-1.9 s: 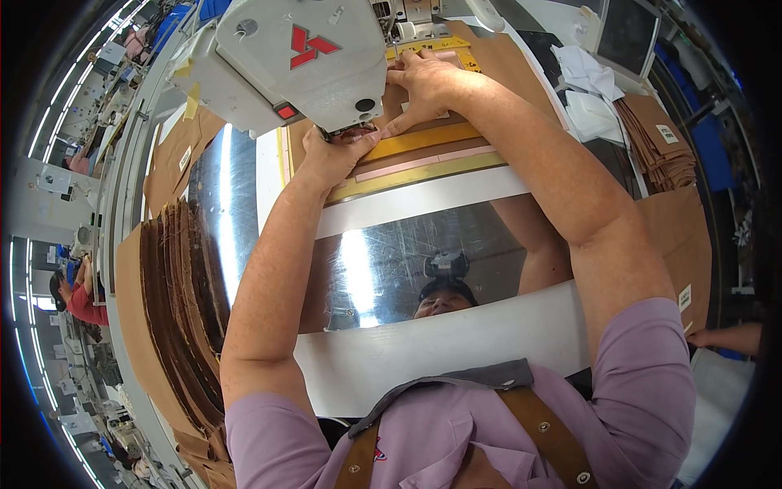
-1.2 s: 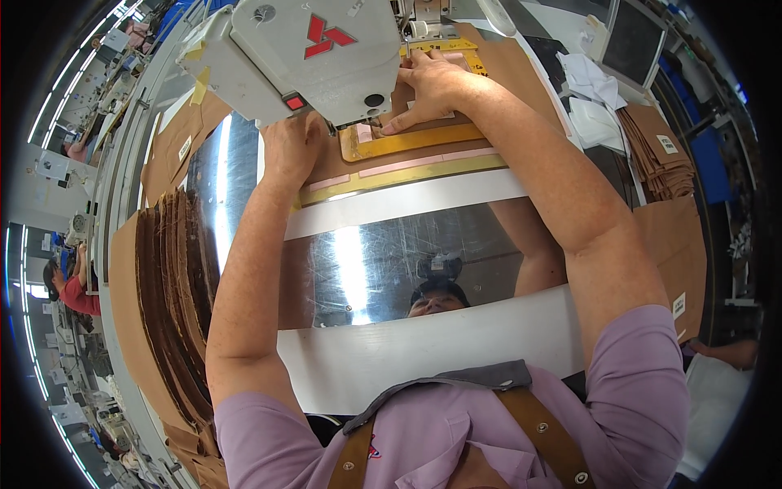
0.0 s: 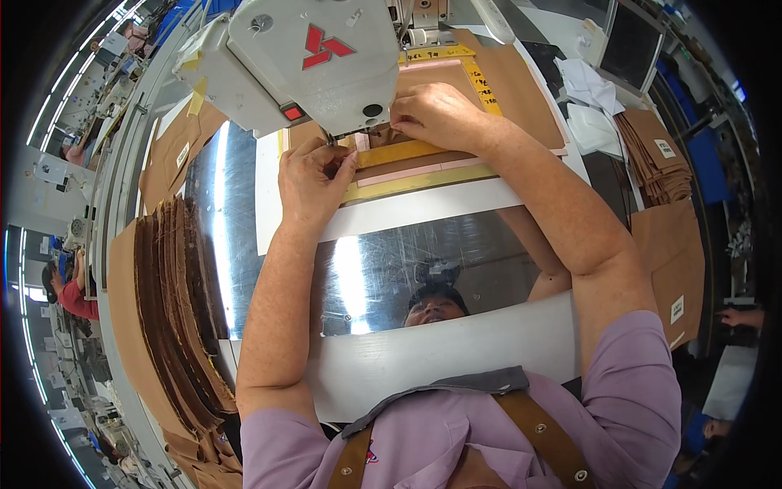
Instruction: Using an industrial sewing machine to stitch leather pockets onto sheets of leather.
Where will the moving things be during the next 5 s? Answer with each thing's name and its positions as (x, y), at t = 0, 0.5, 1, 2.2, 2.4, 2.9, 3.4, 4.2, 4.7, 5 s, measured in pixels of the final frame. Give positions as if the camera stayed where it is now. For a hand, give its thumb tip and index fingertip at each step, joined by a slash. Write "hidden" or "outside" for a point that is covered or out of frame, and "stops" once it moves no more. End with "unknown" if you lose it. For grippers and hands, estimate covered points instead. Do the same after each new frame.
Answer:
left hand: (353, 159)/(346, 157) (375, 168)/(369, 154) (367, 167)/(360, 152) (361, 171)/(363, 143) (365, 174)/(367, 145) (365, 171)/(368, 146) (361, 173)/(357, 150) (406, 181)/(406, 154) (392, 188)/(370, 151) (426, 186)/(384, 147)
right hand: (399, 129)/(397, 124) (395, 141)/(393, 132) (390, 169)/(378, 146) (384, 137)/(379, 124) (379, 134)/(372, 119) (362, 117)/(358, 92) (374, 130)/(366, 101) (374, 128)/(365, 95) (389, 139)/(371, 99) (385, 135)/(372, 105)

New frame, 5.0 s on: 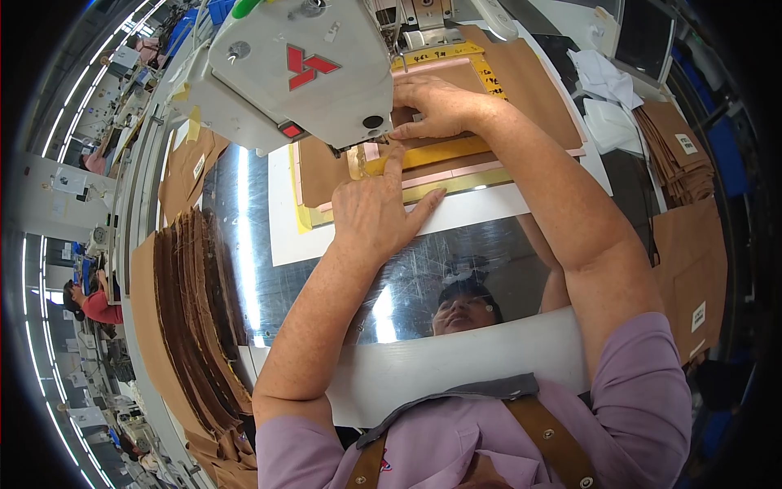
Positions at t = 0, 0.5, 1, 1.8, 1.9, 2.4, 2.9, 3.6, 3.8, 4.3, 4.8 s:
brown leather sheet with labeled pocket: (428, 112) (427, 114) (427, 112) (433, 110) (434, 110) (429, 103) (434, 104) (441, 137) (443, 150) (450, 176) (448, 184)
yellow rectangular sewing template frame: (425, 109) (425, 110) (426, 109) (431, 105) (432, 105) (427, 99) (431, 100) (441, 133) (443, 144) (452, 172) (450, 180)
left hand: (439, 192)/(395, 152) (447, 192)/(391, 155) (448, 191)/(397, 154) (454, 183)/(403, 151) (455, 181)/(405, 150) (450, 175)/(401, 145) (451, 183)/(405, 149) (456, 242)/(418, 181) (457, 255)/(420, 195) (458, 290)/(429, 227) (429, 219)/(403, 170)
right hand: (396, 140)/(382, 108) (382, 126)/(379, 91) (394, 118)/(392, 99) (392, 121)/(383, 93) (391, 118)/(382, 92) (390, 118)/(382, 92) (391, 109)/(386, 94) (407, 131)/(393, 116) (410, 145)/(395, 125) (418, 180)/(403, 150) (431, 196)/(419, 156)

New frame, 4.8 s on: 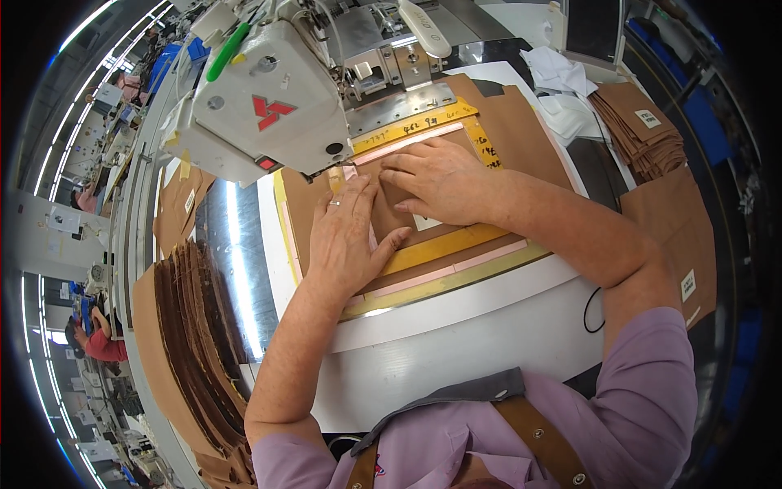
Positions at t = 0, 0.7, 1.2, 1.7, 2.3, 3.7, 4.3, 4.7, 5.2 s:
brown leather sheet with labeled pocket: (415, 196) (423, 190) (408, 195) (382, 203) (355, 210) (326, 230) (329, 228) (326, 223) (326, 208)
yellow rectangular sewing template frame: (417, 192) (406, 188) (404, 195) (384, 200) (359, 207) (329, 222) (330, 224) (328, 219) (324, 207)
left hand: (401, 230)/(372, 188) (392, 230)/(385, 182) (390, 232)/(380, 188) (366, 240)/(356, 195) (344, 246)/(323, 200) (373, 218)/(359, 173) (376, 232)/(369, 196) (375, 225)/(366, 191) (364, 225)/(357, 190)
right hand: (401, 209)/(387, 174) (430, 198)/(434, 151) (429, 201)/(429, 151) (405, 209)/(409, 158) (393, 208)/(399, 166) (386, 230)/(387, 223) (399, 256)/(401, 250) (399, 255)/(401, 246) (395, 238)/(386, 228)

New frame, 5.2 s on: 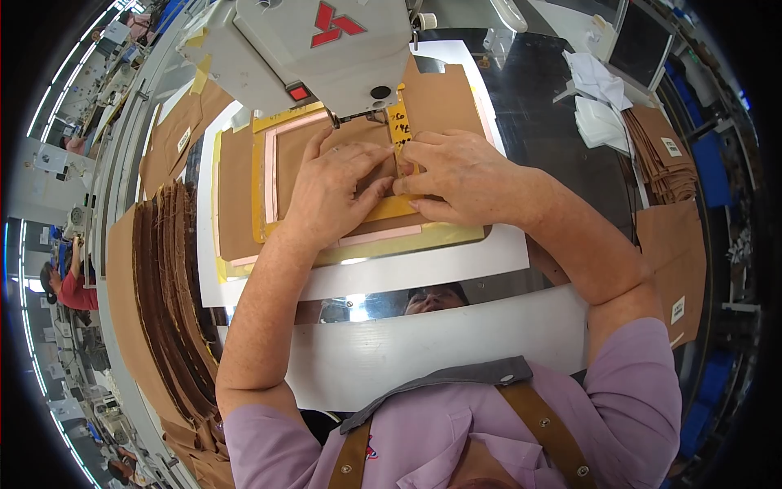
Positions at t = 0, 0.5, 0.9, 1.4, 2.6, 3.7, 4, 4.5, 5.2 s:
brown leather sheet with labeled pocket: (342, 161) (337, 135) (334, 117) (334, 108) (406, 97) (472, 136) (474, 326) (441, 331) (449, 353)
yellow rectangular sewing template frame: (332, 163) (329, 136) (329, 118) (330, 106) (428, 90) stops
left hand: (380, 186)/(378, 149) (390, 197)/(386, 152) (382, 180)/(374, 134) (357, 181)/(339, 129) (298, 277)/(277, 245) (362, 216)/(341, 243) (454, 354)/(397, 365) (482, 409)/(444, 424) (500, 441)/(456, 448)
right hand: (416, 206)/(406, 194) (416, 182)/(407, 156) (414, 165)/(403, 135) (413, 153)/(405, 116) (501, 119)/(513, 90) (547, 106)/(550, 105) (497, 142)/(522, 133) (424, 169)/(437, 153) (433, 176)/(444, 152)

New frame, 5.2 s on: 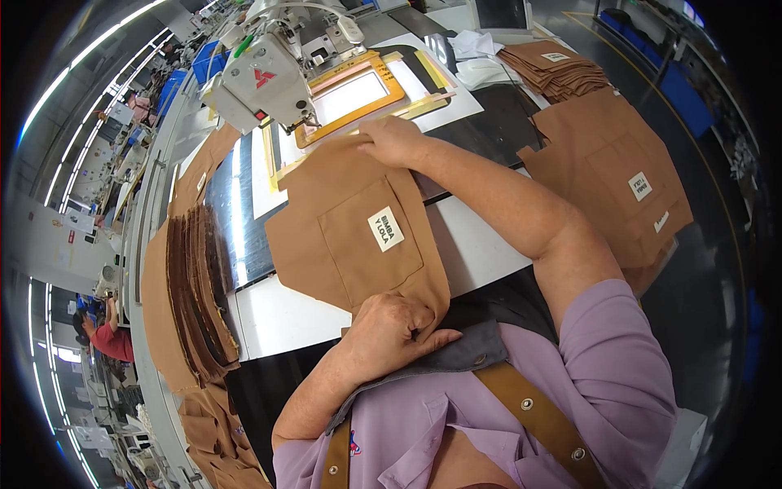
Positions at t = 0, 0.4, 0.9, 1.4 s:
brown leather sheet with labeled pocket: (360, 232) (523, 119) (605, 179) (603, 179)
left hand: (454, 339)/(399, 339) (505, 262)/(491, 257) (548, 285)/(538, 270) unknown
right hand: (360, 152)/(366, 136) (578, 36)/(587, 32) (682, 168)/(695, 166) (418, 196)/(408, 173)

